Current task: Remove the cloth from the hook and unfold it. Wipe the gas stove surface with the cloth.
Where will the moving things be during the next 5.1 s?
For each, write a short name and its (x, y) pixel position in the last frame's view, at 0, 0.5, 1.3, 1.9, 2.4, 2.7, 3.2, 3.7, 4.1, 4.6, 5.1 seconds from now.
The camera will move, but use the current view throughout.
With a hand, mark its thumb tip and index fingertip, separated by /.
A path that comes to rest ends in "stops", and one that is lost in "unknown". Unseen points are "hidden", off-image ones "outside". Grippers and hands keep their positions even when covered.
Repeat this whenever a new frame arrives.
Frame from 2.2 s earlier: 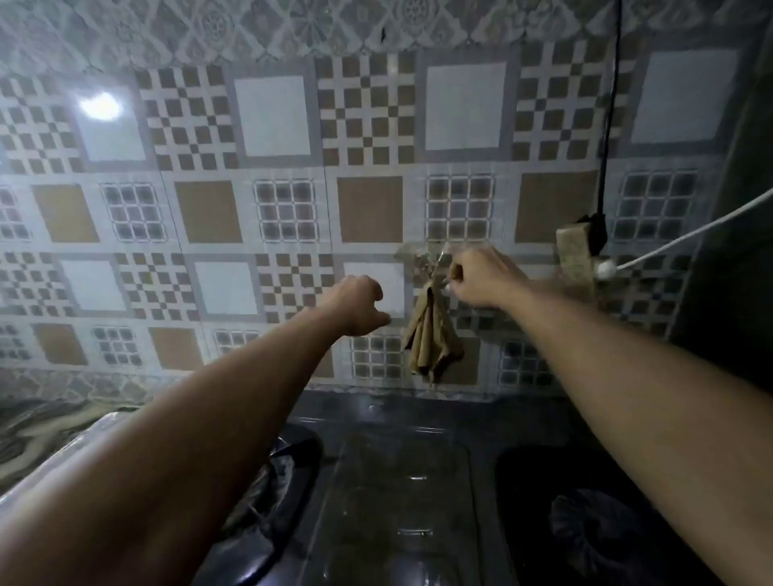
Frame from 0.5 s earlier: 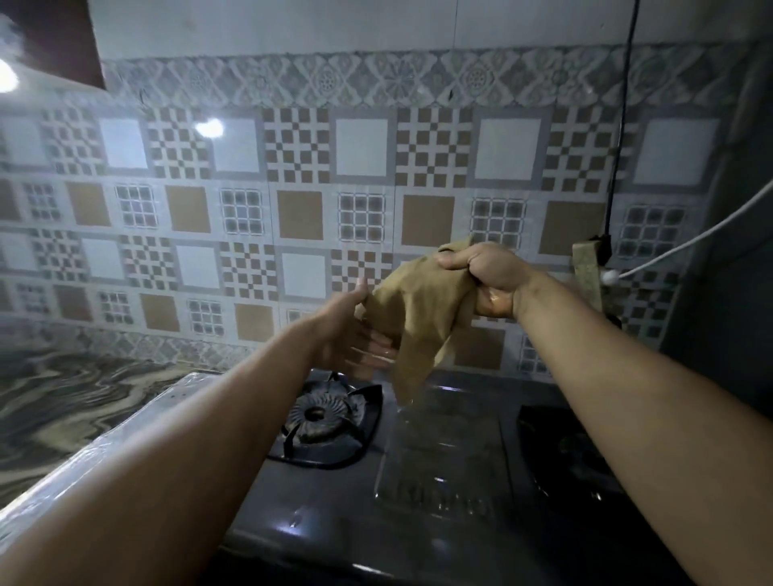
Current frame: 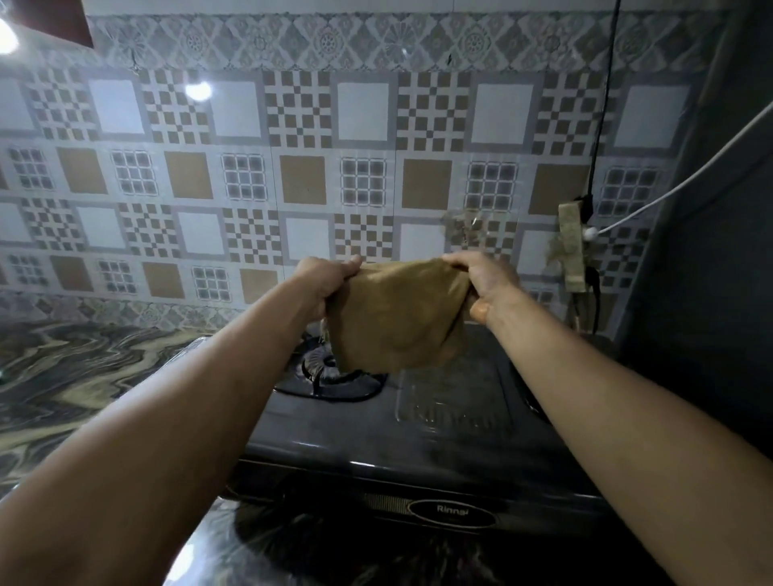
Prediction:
tan cleaning cloth: (396, 314) (415, 323) (424, 325) (418, 323) (452, 309) (422, 333) (409, 343) (373, 332) (363, 323) (307, 321) (308, 324)
left hand: (365, 259)/(354, 276) (366, 286)/(362, 271) (405, 295)/(406, 295) (413, 293)/(416, 291) (365, 316)/(372, 320) (330, 333)/(318, 324) (302, 330)/(289, 321) (310, 339)/(281, 324) (309, 325)/(269, 329) (309, 329)/(266, 325) (309, 328)/(254, 328)
right hand: (439, 263)/(445, 262) (457, 293)/(459, 274) (436, 272)/(435, 288) (457, 291)/(435, 323) (469, 276)/(457, 285) (418, 290)/(419, 291) (391, 329)/(399, 313) (353, 319)/(361, 313) (356, 323)/(353, 309) (300, 328)/(289, 311) (301, 328)/(295, 309)

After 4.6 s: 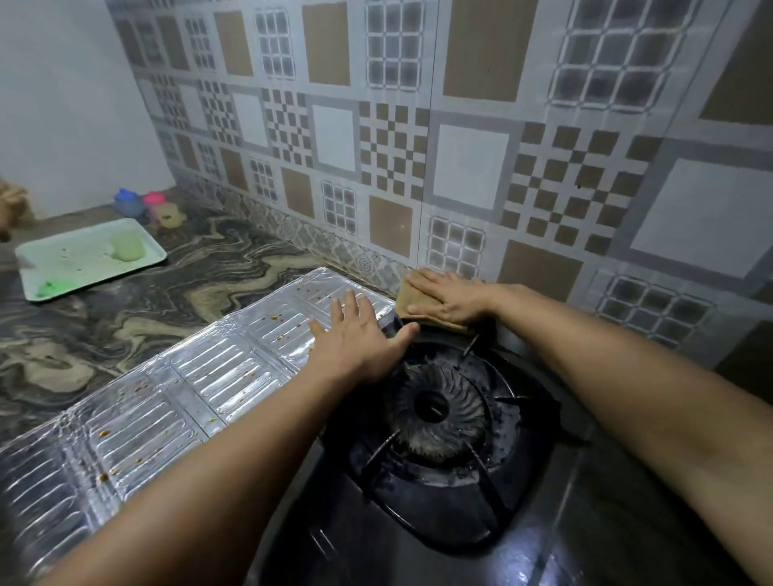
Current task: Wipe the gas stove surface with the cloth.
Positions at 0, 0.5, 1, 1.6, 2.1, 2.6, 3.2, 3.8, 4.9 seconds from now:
tan cleaning cloth: (423, 304) (422, 308) (528, 351) (570, 376) (474, 323) (427, 311) (554, 367) (628, 486) outside
left hand: (414, 326)/(361, 294) (413, 326)/(344, 294) (414, 321)/(352, 294) (414, 325)/(402, 302) (417, 324)/(389, 314) (414, 323)/(373, 288) (415, 321)/(375, 284) (511, 427)/(491, 370) (496, 442)/(465, 372)
right hand: (408, 312)/(405, 277) (409, 313)/(415, 275) (525, 352)/(542, 315) (555, 380)/(560, 342) (458, 322)/(468, 291) (403, 311)/(413, 280) (537, 360)/(545, 321) (552, 500)/(566, 427) outside/(505, 542)

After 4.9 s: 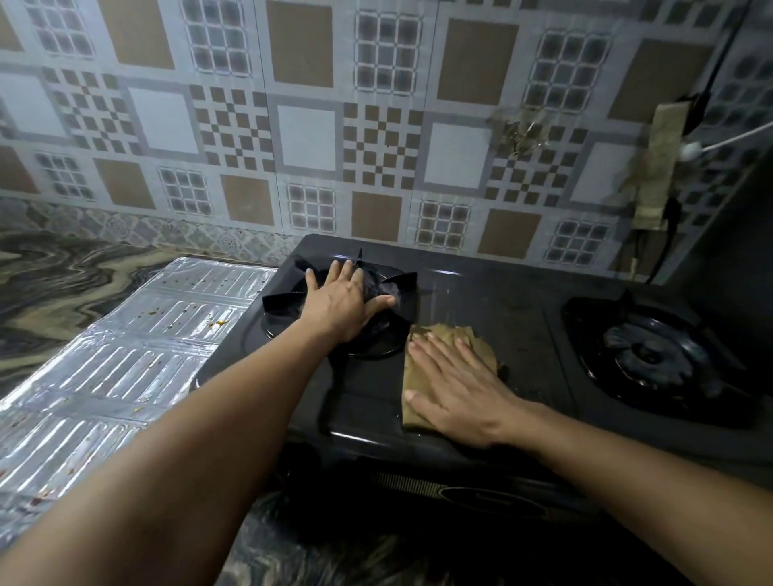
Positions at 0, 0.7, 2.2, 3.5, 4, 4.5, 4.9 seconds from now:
tan cleaning cloth: (442, 369) (376, 397) (294, 378) (247, 312) (275, 278) (293, 258) (298, 250)
left hand: (391, 295)/(359, 273) (208, 336)/(205, 356) (166, 406)/(165, 414) (225, 335)/(227, 343) (258, 266)/(210, 281) (267, 282)/(228, 285) (259, 289)/(235, 284)
right hand: (406, 391)/(411, 336) (331, 442)/(340, 368) (272, 435)/(254, 378) (262, 303)/(261, 300) (283, 274)/(278, 267) (310, 259)/(297, 235) (323, 255)/(323, 246)

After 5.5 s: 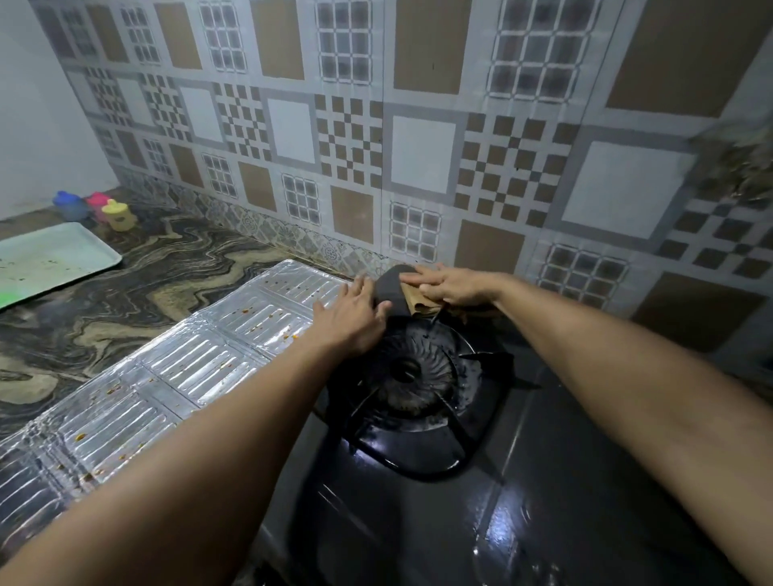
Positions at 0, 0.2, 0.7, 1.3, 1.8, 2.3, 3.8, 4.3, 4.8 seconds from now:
tan cleaning cloth: (423, 297) (471, 305) (587, 369) outside outside (649, 550) (590, 432) (653, 569) outside
left hand: (387, 301)/(370, 275) (388, 300)/(369, 277) (499, 357)/(486, 320) (494, 368)/(487, 337) (515, 386)/(508, 342) (516, 378)/(508, 358) (497, 362)/(504, 353) (536, 407)/(530, 383) (533, 476)/(535, 447)
right hand: (421, 295)/(403, 278) (463, 302)/(446, 283) (525, 366)/(511, 332) outside/(474, 506) (513, 564)/(533, 487) (560, 510)/(621, 471) (561, 443)/(556, 406) (592, 569)/(614, 497) outside

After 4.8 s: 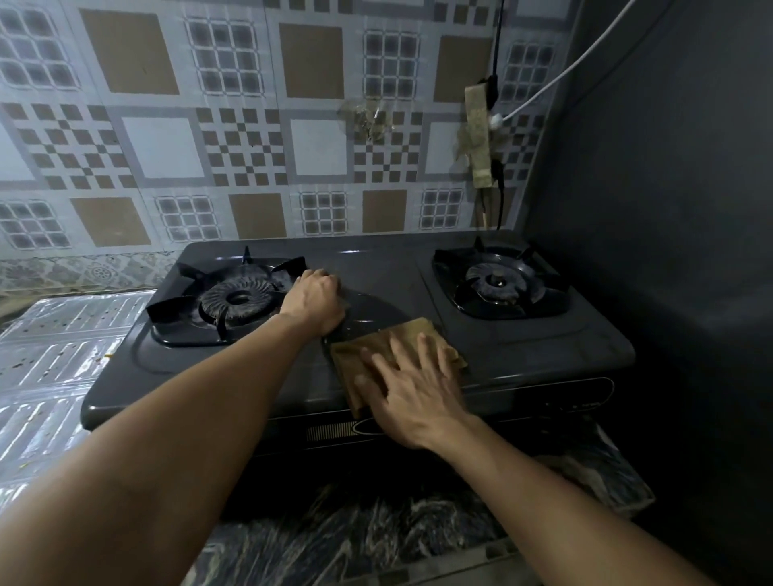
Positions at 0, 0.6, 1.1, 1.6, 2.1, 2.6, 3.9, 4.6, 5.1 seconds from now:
tan cleaning cloth: (394, 359) (319, 362) (466, 351) (571, 344) (517, 339) (591, 337) (567, 307) (540, 262) (502, 241)
left hand: (337, 298)/(334, 290) (282, 302)/(300, 288) (327, 300)/(329, 292) (426, 300)/(430, 298) (464, 283)/(449, 283) (463, 285)/(451, 276) (472, 257)/(445, 251) (484, 257)/(451, 233) (482, 254)/(443, 229)
right hand: (361, 374)/(364, 346) (286, 382)/(275, 350) (443, 365)/(437, 332) (547, 354)/(535, 326) (479, 343)/(478, 317) (547, 337)/(546, 313) (574, 306)/(568, 287) (542, 262)/(521, 254) (501, 242)/(495, 228)

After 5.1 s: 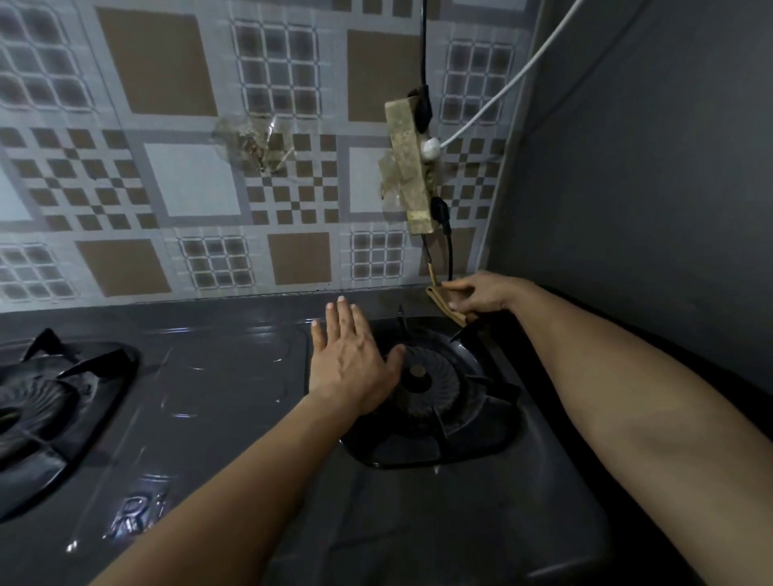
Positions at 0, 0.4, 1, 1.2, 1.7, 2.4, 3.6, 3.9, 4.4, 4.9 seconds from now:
tan cleaning cloth: (448, 304) (431, 302) (412, 302) (415, 300) (302, 314) (216, 347) (268, 347) (250, 435) (305, 518) (377, 566)
left hand: (399, 341)/(349, 299) (388, 345)/(326, 308) (372, 337)/(314, 306) (353, 323)/(309, 298) (151, 348)/(102, 322) (127, 357)/(114, 323) (96, 353)/(76, 313) (110, 367)/(110, 346) (118, 360)/(126, 326) (291, 451)/(316, 426)
right hand: (446, 307)/(441, 285) (417, 295)/(435, 277) (394, 304)/(396, 288) (390, 304)/(393, 295) (290, 319)/(291, 287) (179, 360)/(178, 334) (237, 348)/(258, 318) (199, 450)/(228, 393) (254, 538)/(285, 452) outside/(364, 507)

